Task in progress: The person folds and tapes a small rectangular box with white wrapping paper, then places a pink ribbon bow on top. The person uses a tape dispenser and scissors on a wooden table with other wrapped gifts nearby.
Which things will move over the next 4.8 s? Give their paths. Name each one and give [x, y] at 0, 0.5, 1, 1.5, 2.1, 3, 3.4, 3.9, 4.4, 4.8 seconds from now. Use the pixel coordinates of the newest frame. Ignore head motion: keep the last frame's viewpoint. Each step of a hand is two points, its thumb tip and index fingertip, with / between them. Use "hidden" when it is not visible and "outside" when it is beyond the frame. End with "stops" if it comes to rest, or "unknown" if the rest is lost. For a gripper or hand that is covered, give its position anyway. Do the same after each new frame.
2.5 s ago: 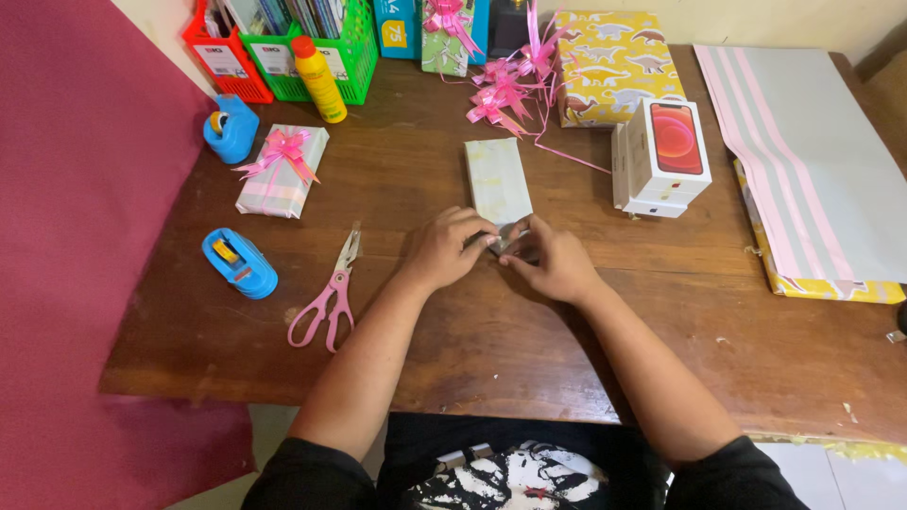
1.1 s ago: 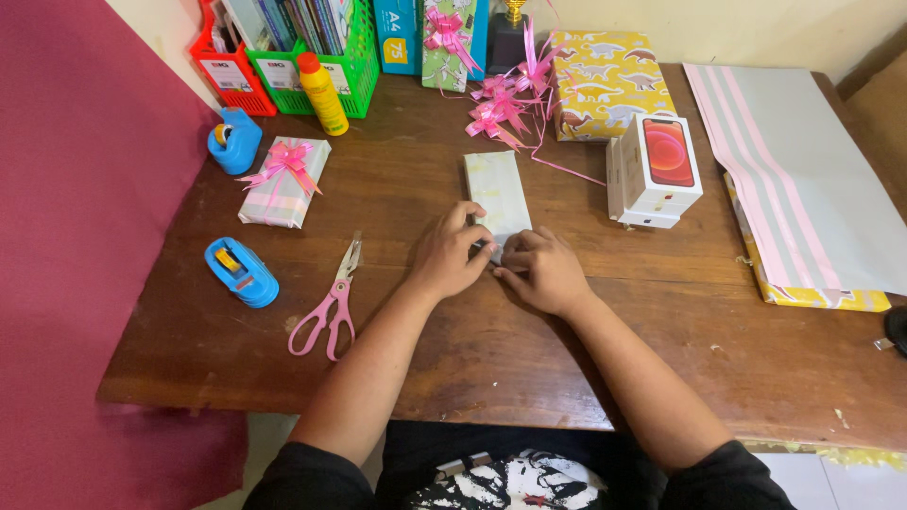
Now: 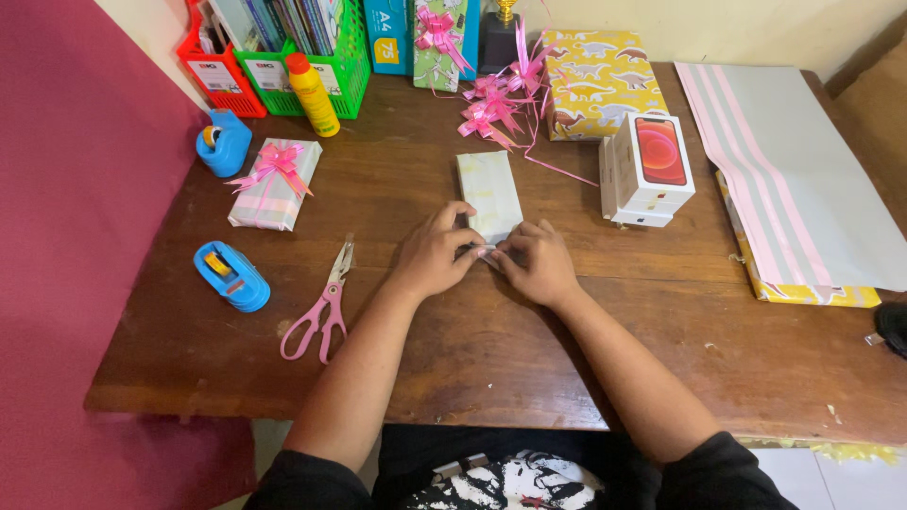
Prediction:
left hand: [483, 253]/[478, 246] [485, 251]/[480, 245] [487, 251]/[479, 249] [489, 253]/[481, 245] [492, 256]/[484, 250] [490, 255]/[468, 227] stops
right hand: [496, 256]/[503, 254] [492, 259]/[502, 257] [492, 262]/[499, 250] [506, 251]/[504, 225] [501, 255]/[501, 234] [499, 262]/[504, 234] [498, 265]/[507, 234] [495, 272]/[508, 232] [501, 277]/[504, 232] [495, 284]/[504, 231]

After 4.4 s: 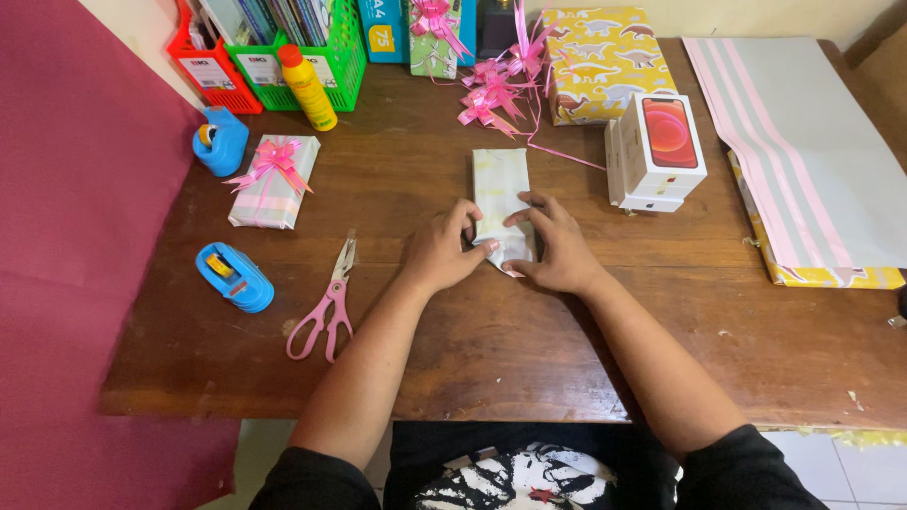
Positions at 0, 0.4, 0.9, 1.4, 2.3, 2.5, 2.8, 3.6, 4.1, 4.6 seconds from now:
left hand: [496, 246]/[475, 219] [501, 244]/[476, 217] [506, 253]/[476, 216] [507, 252]/[479, 217] [496, 261]/[481, 216] [493, 261]/[480, 215] [484, 247]/[482, 215] [489, 242]/[482, 218] [497, 260]/[491, 244] [507, 275]/[498, 263]
right hand: [508, 270]/[510, 223] [502, 277]/[509, 223] [498, 279]/[510, 220] [502, 253]/[512, 222] [506, 252]/[513, 221] [506, 252]/[513, 220] [504, 250]/[511, 215] [506, 246]/[504, 215] [506, 247]/[505, 213] [559, 246]/[527, 233]

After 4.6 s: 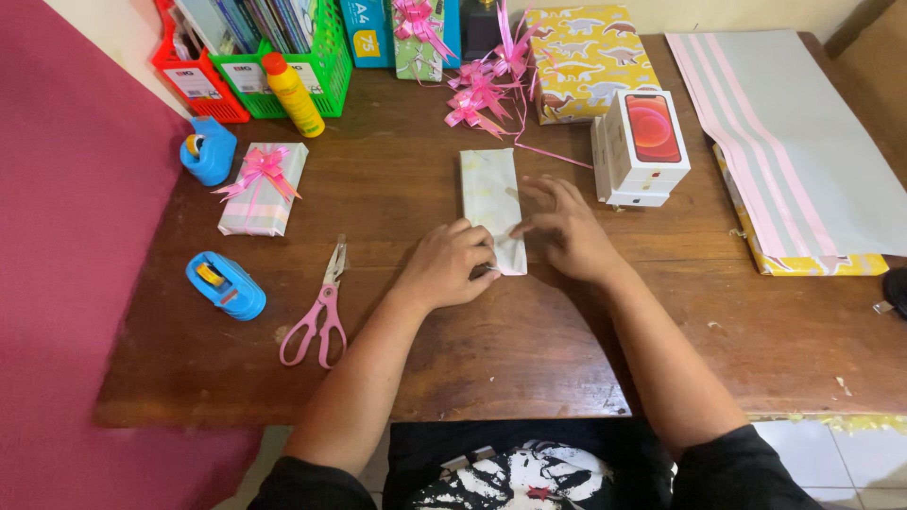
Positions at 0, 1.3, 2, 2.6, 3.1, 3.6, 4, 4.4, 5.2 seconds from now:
left hand: [497, 275]/[488, 264] [494, 276]/[493, 263] [487, 272]/[487, 270] [497, 260]/[492, 254] [513, 257]/[495, 251] [503, 255]/[492, 255] [504, 255]/[491, 255] [502, 245]/[487, 248] [505, 279]/[499, 261]
right hand: [549, 245]/[515, 232] [533, 274]/[512, 257] [507, 255]/[510, 246] [510, 252]/[520, 237] [523, 251]/[516, 237] [530, 250]/[514, 240] [526, 250]/[522, 241] [511, 249]/[522, 223] [509, 251]/[516, 230]

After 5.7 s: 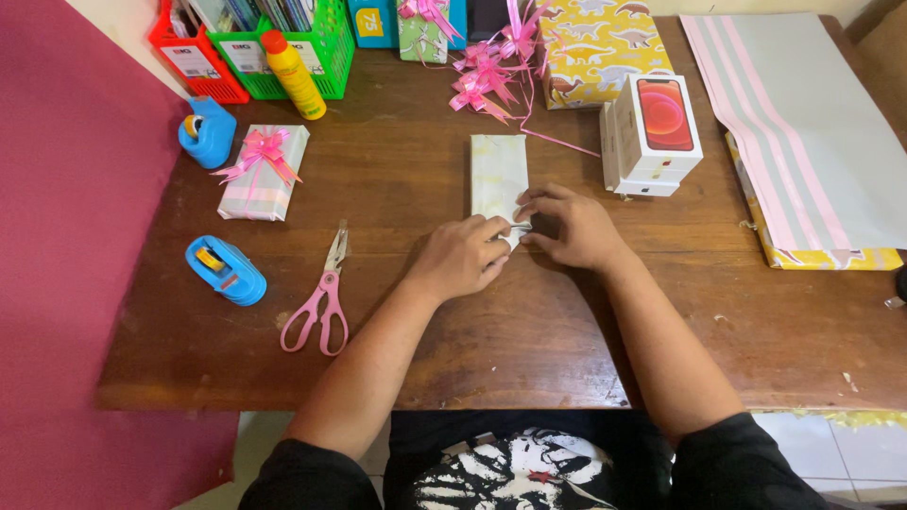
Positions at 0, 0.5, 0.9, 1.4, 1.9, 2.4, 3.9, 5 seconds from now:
small box in white wrapping paper without a bow: [499, 181] [498, 182] [500, 180] [500, 177] [484, 177] [474, 175] [481, 180] [481, 184]
left hand: [503, 259]/[500, 255] [502, 258]/[498, 253] [507, 258]/[503, 249] [502, 253]/[504, 243] [487, 252]/[490, 242] [489, 247]/[484, 242] [482, 239]/[474, 235] [487, 234]/[479, 228]
right hand: [530, 241]/[522, 219] [524, 234]/[523, 218] [514, 234]/[525, 212] [514, 230]/[520, 209] [513, 233]/[507, 212] [499, 251]/[493, 230] [506, 237]/[510, 225] [509, 232]/[508, 216]

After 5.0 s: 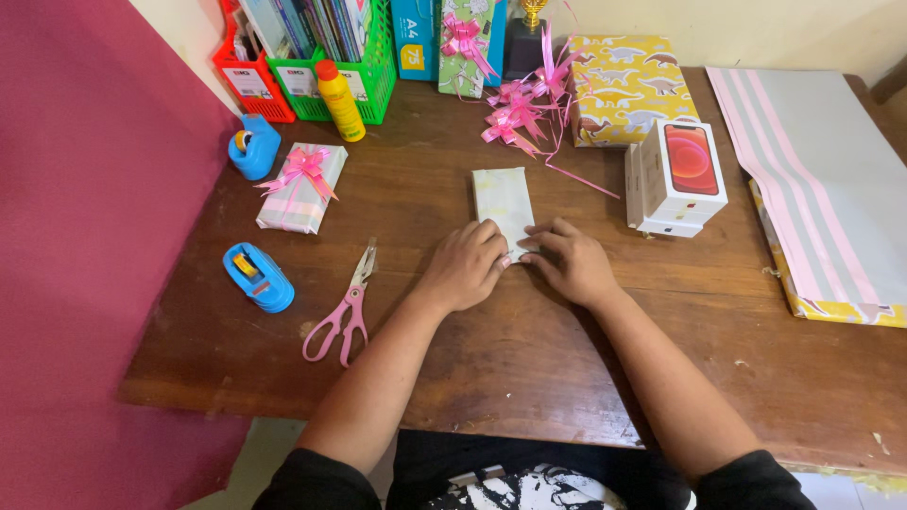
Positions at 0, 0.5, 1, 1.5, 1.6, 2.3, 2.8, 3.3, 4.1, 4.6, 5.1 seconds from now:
left hand: [508, 260]/[500, 254] [511, 260]/[507, 254] [509, 254]/[503, 250] [509, 254]/[501, 251] [509, 255]/[502, 252] [509, 252]/[501, 250] [503, 260]/[497, 254] [505, 257]/[497, 254] [509, 253]/[504, 253] [505, 245]/[485, 220] [504, 253]/[493, 236]
right hand: [529, 260]/[529, 244] [528, 259]/[531, 245] [526, 261]/[527, 246] [525, 261]/[526, 246] [525, 261]/[527, 247] [523, 260]/[527, 252] [521, 266]/[523, 256] [522, 262]/[526, 249] [515, 264]/[523, 248] [519, 261]/[522, 243] [519, 272]/[512, 253]

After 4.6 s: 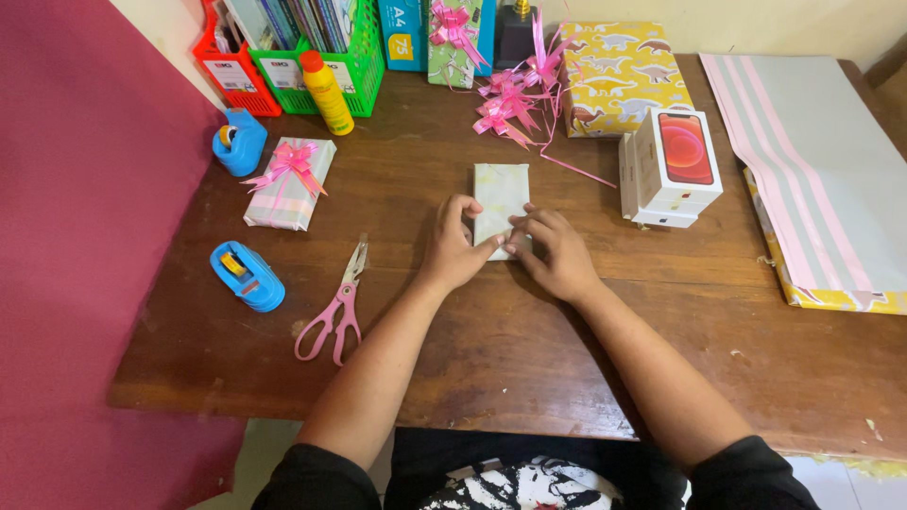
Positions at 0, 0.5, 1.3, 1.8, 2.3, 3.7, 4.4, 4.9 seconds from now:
left hand: [498, 235]/[477, 210] [497, 242]/[485, 225] [503, 241]/[469, 193] [497, 239]/[467, 196] [497, 238]/[467, 194] [504, 241]/[478, 189] [509, 248]/[505, 199] [496, 243]/[499, 199]
right hand: [512, 250]/[514, 232] [512, 261]/[505, 242] [516, 257]/[506, 239] [518, 252]/[502, 234] [512, 242]/[540, 193] [531, 236]/[524, 217] [520, 244]/[514, 240] [523, 243]/[518, 239]

